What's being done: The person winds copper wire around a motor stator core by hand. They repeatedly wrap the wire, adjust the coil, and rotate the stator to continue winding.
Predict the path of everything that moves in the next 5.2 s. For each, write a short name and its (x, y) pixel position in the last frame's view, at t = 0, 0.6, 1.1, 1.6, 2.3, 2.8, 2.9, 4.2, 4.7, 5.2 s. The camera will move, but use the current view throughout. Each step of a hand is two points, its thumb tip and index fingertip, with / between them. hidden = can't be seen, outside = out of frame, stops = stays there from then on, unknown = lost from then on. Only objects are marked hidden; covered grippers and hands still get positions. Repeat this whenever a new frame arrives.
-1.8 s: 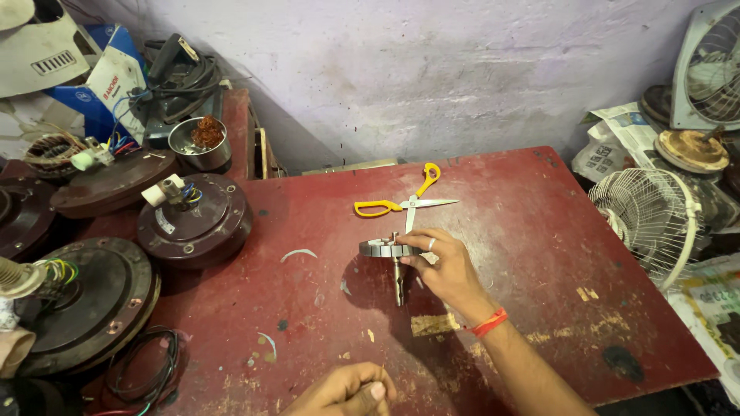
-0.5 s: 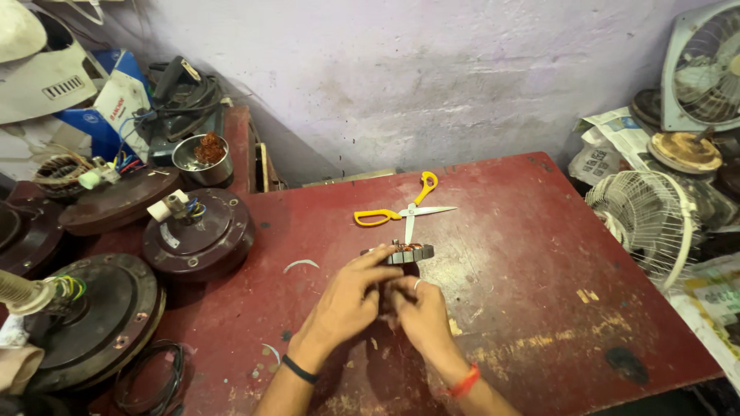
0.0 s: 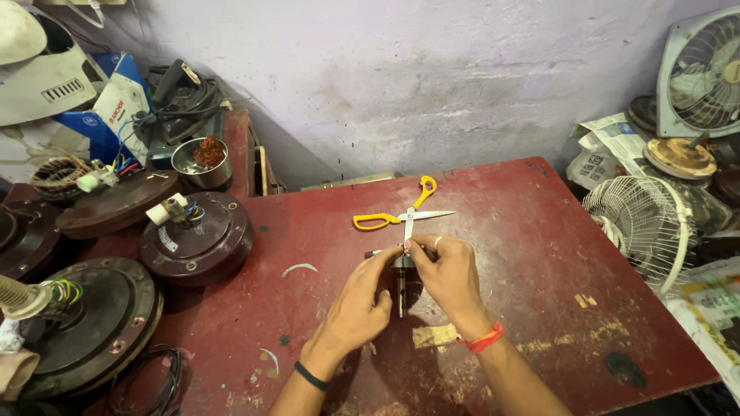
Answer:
thin copper wire: hidden hidden (411, 253) (414, 268) (406, 277) (409, 308) (410, 315) hidden (416, 250) (411, 275)
left hand: (381, 297)/(395, 250) (374, 298)/(399, 254) (376, 293)/(390, 252) (388, 273)/(390, 251) (388, 274)/(394, 251) (383, 274)/(383, 248) (390, 274)/(387, 252) (377, 289)/(398, 279) (383, 291)/(407, 251) (385, 255)/(400, 250)
right hand: (410, 242)/(413, 239) (407, 248)/(406, 247) (419, 262)/(419, 260) (418, 273)/(417, 269) (409, 281)/(410, 279) (414, 314)/(411, 313) (414, 324)/(410, 323) (397, 302)/(394, 305) (424, 242)/(423, 253) (414, 280)/(412, 286)

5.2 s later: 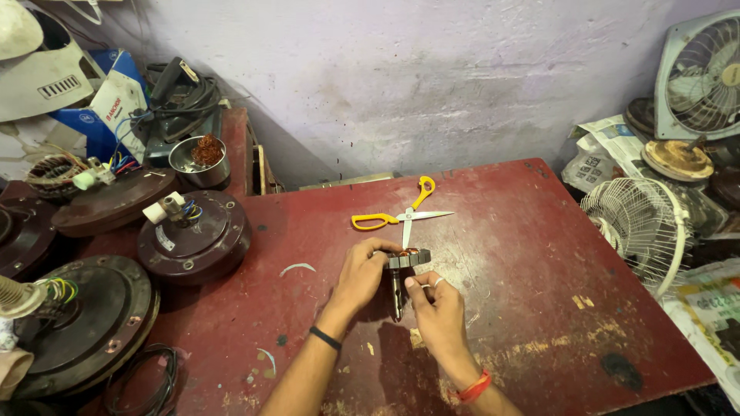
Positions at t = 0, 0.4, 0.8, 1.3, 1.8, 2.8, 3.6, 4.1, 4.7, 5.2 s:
thin copper wire: (408, 276) (402, 300) (403, 289) (405, 276) (407, 263) (398, 318) hidden hidden (406, 256) (407, 264)
left hand: (382, 255)/(397, 251) (385, 254)/(397, 250) (380, 286)/(401, 281) (377, 287)/(396, 256) (383, 276)/(396, 246) (384, 270)/(391, 244) (379, 286)/(393, 254) (377, 286)/(392, 258) (383, 282)/(393, 251) (393, 257)/(395, 249)
right hand: (412, 281)/(409, 287) (403, 300)/(405, 308) (401, 330)/(393, 327) (403, 249)/(403, 247) (410, 273)/(412, 268) (404, 323)/(405, 325) (395, 268)/(392, 263) (402, 252)/(395, 251) (408, 269)/(411, 257) (409, 271)/(414, 271)

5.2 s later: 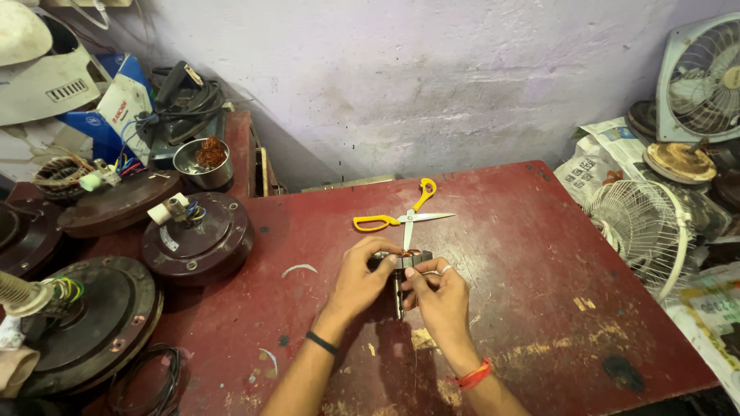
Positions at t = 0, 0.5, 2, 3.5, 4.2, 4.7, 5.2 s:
motor stator with shaft: (405, 261) (406, 259) (381, 261) (397, 267) (386, 267) stops
thin copper wire: (408, 265) (409, 262) hidden (394, 250) hidden hidden hidden
left hand: (394, 257)/(397, 250) (402, 243)/(402, 244) (377, 272)/(376, 250) (404, 277)/(389, 261) (383, 293)/(365, 252) (374, 340)/(380, 331) outside
right hand: (410, 271)/(415, 272) (412, 270)/(414, 271) (397, 268)/(396, 246) (403, 255)/(401, 254) (398, 255)/(396, 256) (392, 279)/(388, 256) (396, 281)/(396, 258)

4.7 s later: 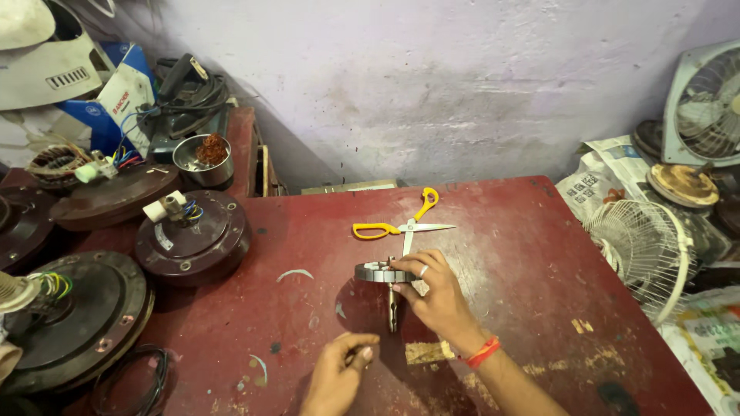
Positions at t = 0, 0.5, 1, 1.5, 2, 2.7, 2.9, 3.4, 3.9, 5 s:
motor stator with shaft: (386, 273) (390, 276) (392, 277) (400, 274) (426, 276) (429, 271) (425, 271) (417, 271) stops
thin copper wire: hidden hidden hidden hidden hidden hidden hidden (413, 306) hidden (418, 285)
left hand: (373, 348)/(379, 339) outside outside (375, 332)/(414, 301) (409, 290)/(424, 252) (420, 297)/(417, 247) (402, 297)/(414, 251) (393, 304)/(410, 293) (412, 293)/(415, 265) (391, 270)/(404, 259)
right hand: (396, 288)/(394, 264) (400, 290)/(401, 267) (404, 290)/(405, 266) (408, 301)/(407, 288) (420, 307)/(420, 291) (433, 307)/(425, 303) (419, 301)/(414, 299) (420, 312)/(414, 315) (422, 263)/(420, 258) (420, 289)/(420, 286)

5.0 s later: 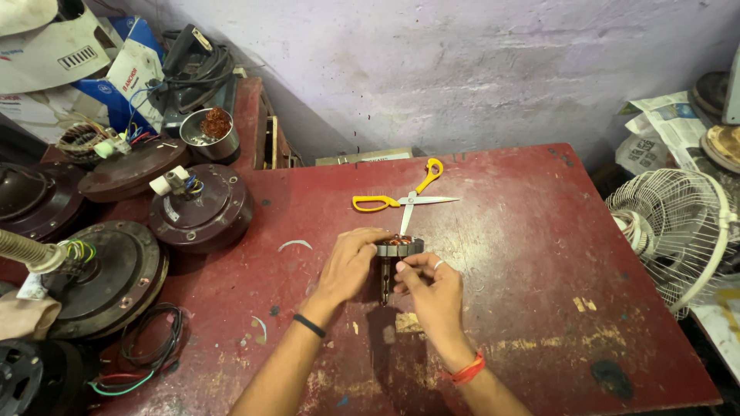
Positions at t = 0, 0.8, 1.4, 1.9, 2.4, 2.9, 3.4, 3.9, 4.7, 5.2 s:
thin copper wire: (399, 262) hidden hidden (396, 245) (392, 260) (393, 260) (392, 262) (393, 261) (398, 248) (402, 240)
left hand: (370, 247)/(387, 235) (366, 272)/(388, 263) (361, 295)/(389, 288) (373, 244)/(371, 239) (384, 236)/(377, 235) (392, 236)/(385, 236) (378, 251)/(378, 236) (375, 261)/(378, 239) (400, 281)/(394, 235) (366, 271)/(379, 233)
right hand: (401, 266)/(402, 263) (390, 326)/(388, 326) (391, 322)/(387, 323) (401, 252)/(401, 247) (393, 266)/(397, 262) (395, 266)/(397, 264) (394, 266)/(393, 264) (395, 266)/(395, 262) (390, 346)/(390, 346) (404, 245)/(403, 249)

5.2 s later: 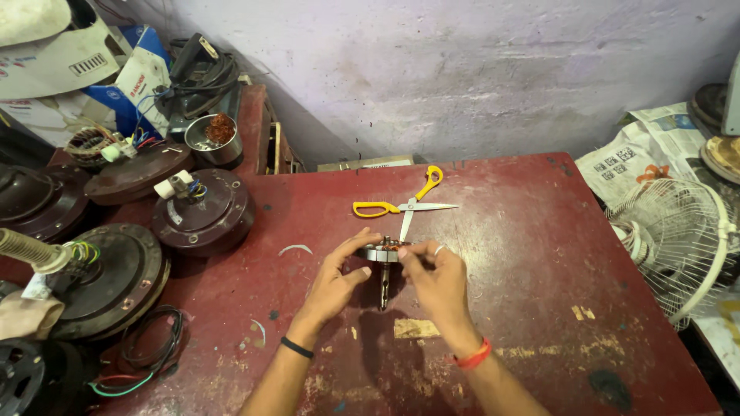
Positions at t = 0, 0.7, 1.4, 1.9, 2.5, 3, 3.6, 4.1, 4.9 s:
motor stator with shaft: (385, 253) (396, 254) (401, 255) (395, 255) stops
thin copper wire: (401, 247) (393, 270) (394, 274) hidden hidden (397, 265) (393, 267) (394, 267) (406, 259)
left hand: (365, 277)/(378, 240) (367, 256)/(392, 243) (385, 237)/(382, 242) (386, 282)/(393, 242) (365, 281)/(392, 262) (370, 253)/(393, 243) (363, 248)/(383, 244) (368, 272)/(382, 262) (371, 247)/(372, 238)
right hand: (403, 252)/(402, 256) (397, 275)/(396, 275) (399, 286)/(396, 288) (364, 354)/(366, 357) (408, 233)/(410, 242) (399, 269)/(397, 277) (396, 274)/(395, 279) (397, 273)/(396, 279) (408, 264)/(408, 270)

